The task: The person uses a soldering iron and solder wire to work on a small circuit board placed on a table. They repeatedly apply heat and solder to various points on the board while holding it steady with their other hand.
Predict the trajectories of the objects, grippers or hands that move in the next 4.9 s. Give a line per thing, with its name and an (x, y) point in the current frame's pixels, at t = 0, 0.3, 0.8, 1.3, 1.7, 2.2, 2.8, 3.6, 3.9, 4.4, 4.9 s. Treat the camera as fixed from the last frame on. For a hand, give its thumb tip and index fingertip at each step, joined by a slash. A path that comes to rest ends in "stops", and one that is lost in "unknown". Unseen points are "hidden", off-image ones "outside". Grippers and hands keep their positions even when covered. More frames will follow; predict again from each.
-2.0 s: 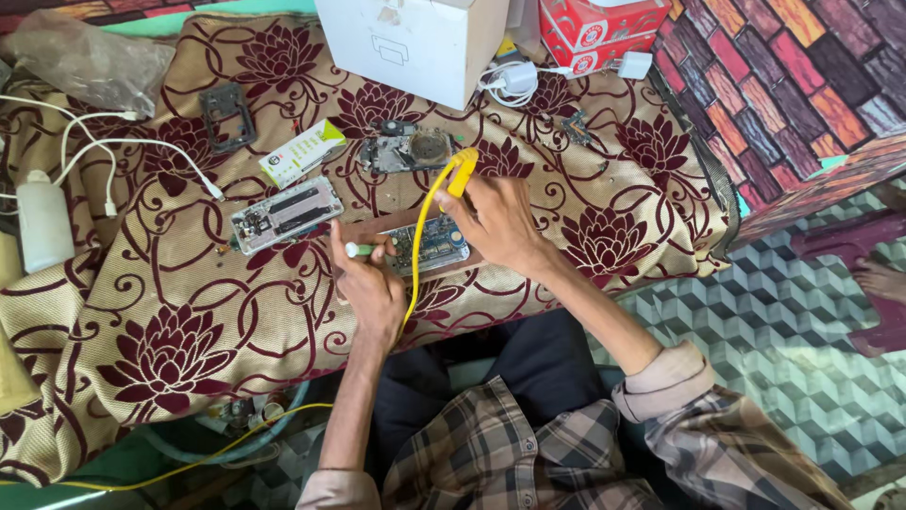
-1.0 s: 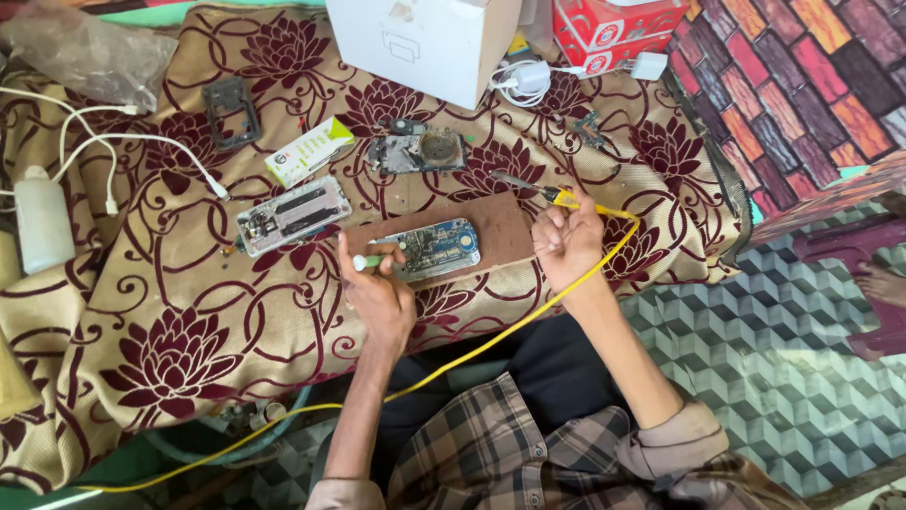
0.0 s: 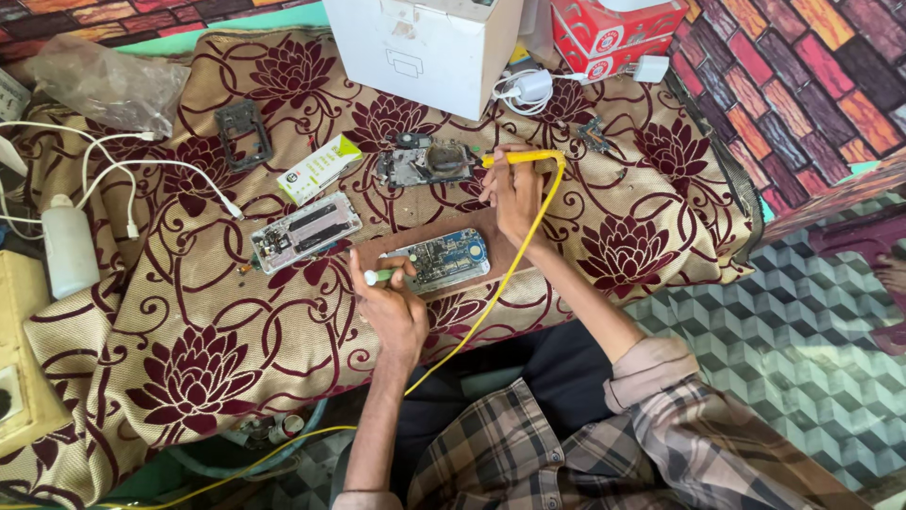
yellow soldering iron: (494, 160) (495, 157) (497, 155) (544, 223) (527, 235) (522, 243) (500, 246) (479, 203) (478, 196) (479, 200) (501, 204)
right hand: (500, 154)/(494, 154) (502, 153)/(495, 150) (500, 154)/(495, 150) (567, 210)/(546, 213) (546, 224)/(533, 231) (538, 233)/(527, 238) (502, 237)/(503, 236) (457, 207)/(462, 210) (455, 191)/(465, 201) (451, 204)/(462, 208) (465, 204)/(493, 224)

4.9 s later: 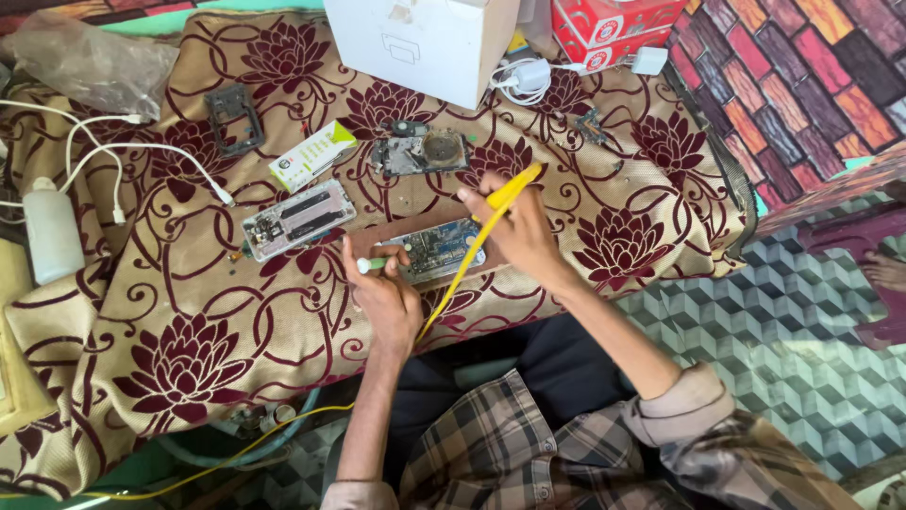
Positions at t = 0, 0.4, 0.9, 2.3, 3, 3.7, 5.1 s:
yellow soldering iron: (500, 197) (485, 200) (487, 197) (480, 201) (498, 240) (555, 176) (506, 215)
green screwdriver with white cap: (374, 264) (375, 266) (366, 272) (369, 284) (366, 284) (380, 288) (368, 286)
left hand: (388, 262)/(350, 238) (389, 263)/(350, 240) (384, 266)/(346, 245) (383, 280)/(365, 261) (384, 287)/(345, 262) (391, 281)/(363, 262) (382, 278)/(346, 256)
right hand: (462, 196)/(491, 217) (452, 210)/(468, 207) (460, 198)/(460, 189) (454, 210)/(447, 203) (471, 224)/(498, 245) (537, 163)/(538, 169) (513, 224)/(510, 202)

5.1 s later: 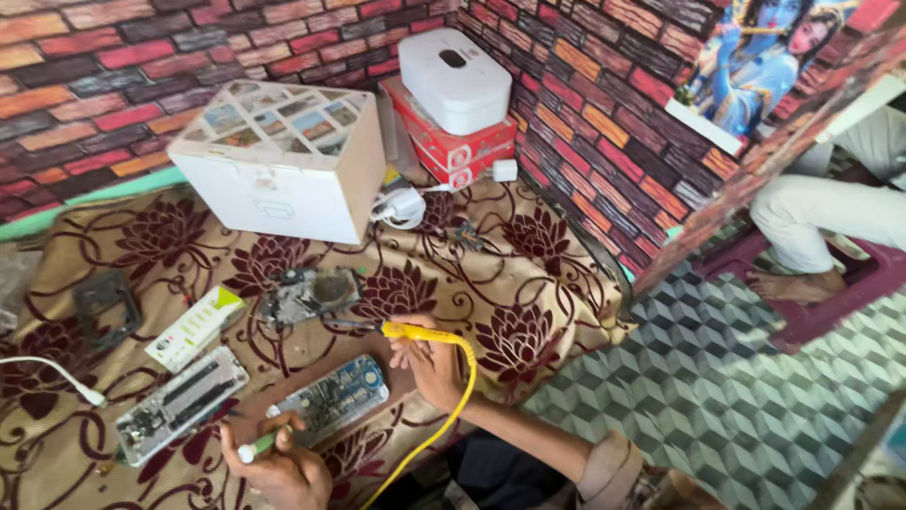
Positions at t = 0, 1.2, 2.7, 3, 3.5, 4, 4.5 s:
yellow soldering iron: (394, 330) (399, 359) (418, 355) (417, 365) (415, 366) (398, 364) (347, 342)
left hand: (276, 431)/(228, 423) (240, 435)/(216, 426) (278, 434)/(245, 425) (281, 431)/(244, 424) (286, 430)/(248, 424) (285, 442)/(230, 434) (279, 429)/(242, 422)
right hand: (402, 336)/(395, 316) (408, 368)/(405, 353) (432, 348)/(425, 347) (433, 353)/(428, 353) (428, 359)/(425, 359) (398, 357)/(405, 359) (330, 342)/(344, 342)

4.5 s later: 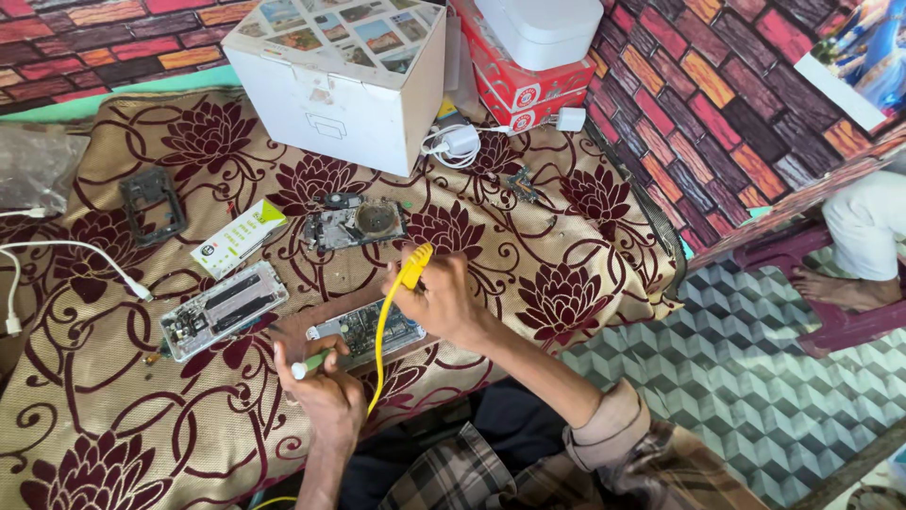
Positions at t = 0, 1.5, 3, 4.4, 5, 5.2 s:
right hand: (391, 273)/(404, 276) (381, 278)/(398, 294) (382, 279)/(404, 301) (401, 282)/(427, 302) stops

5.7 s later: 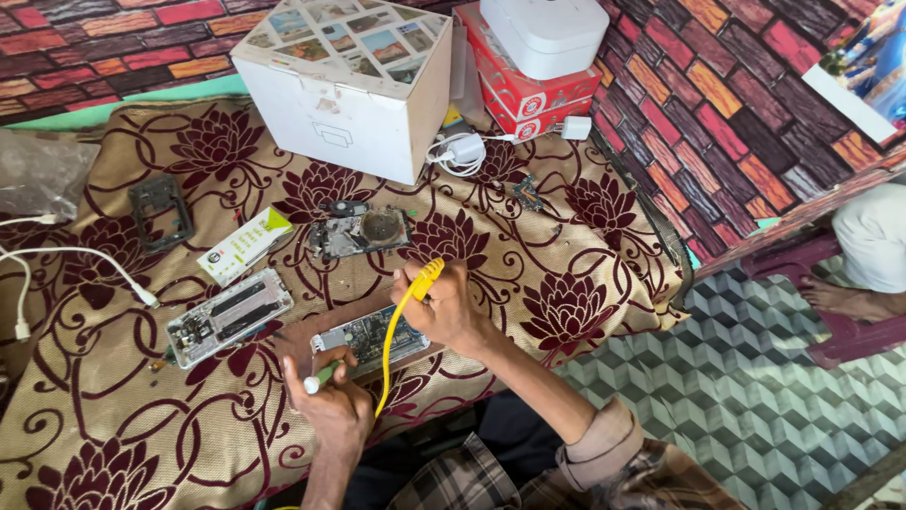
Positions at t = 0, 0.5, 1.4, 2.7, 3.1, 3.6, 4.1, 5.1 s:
yellow soldering iron: (419, 289) (428, 299) (415, 229) (473, 300) (468, 306) (464, 308) (430, 287) (417, 280)
left hand: (333, 362)/(298, 351) (333, 370)/(331, 353) (341, 375)/(320, 355) (336, 366)/(316, 344) (344, 362)/(317, 343) (338, 362)/(323, 346) (336, 363)/(336, 345) (339, 370)/(313, 347)
right hand: (398, 281)/(421, 304) (420, 285)/(436, 299) (416, 230)/(421, 234) (491, 287)/(480, 293) (486, 292)/(480, 297) (478, 297)/(482, 303) (423, 283)/(447, 289) (400, 285)/(420, 275)

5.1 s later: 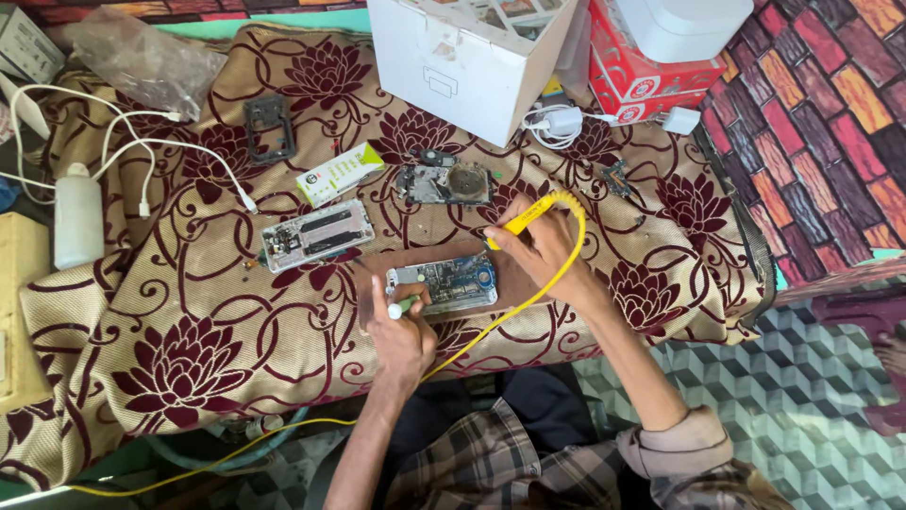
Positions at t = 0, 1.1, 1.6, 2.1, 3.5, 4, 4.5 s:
yellow soldering iron: (507, 232) (515, 194) (507, 190) (543, 278) (532, 290) (507, 243) (489, 219)
left hand: (410, 307)/(393, 279) (412, 309)/(398, 283) (415, 309)/(394, 282) (407, 314)/(412, 295) (415, 306)/(399, 284) stops
right hand: (491, 234)/(510, 229) (518, 190)/(521, 198) (513, 190)/(514, 191) (564, 274)/(548, 273) (547, 286)/(544, 287) (504, 229)/(518, 247) (470, 217)/(491, 228)

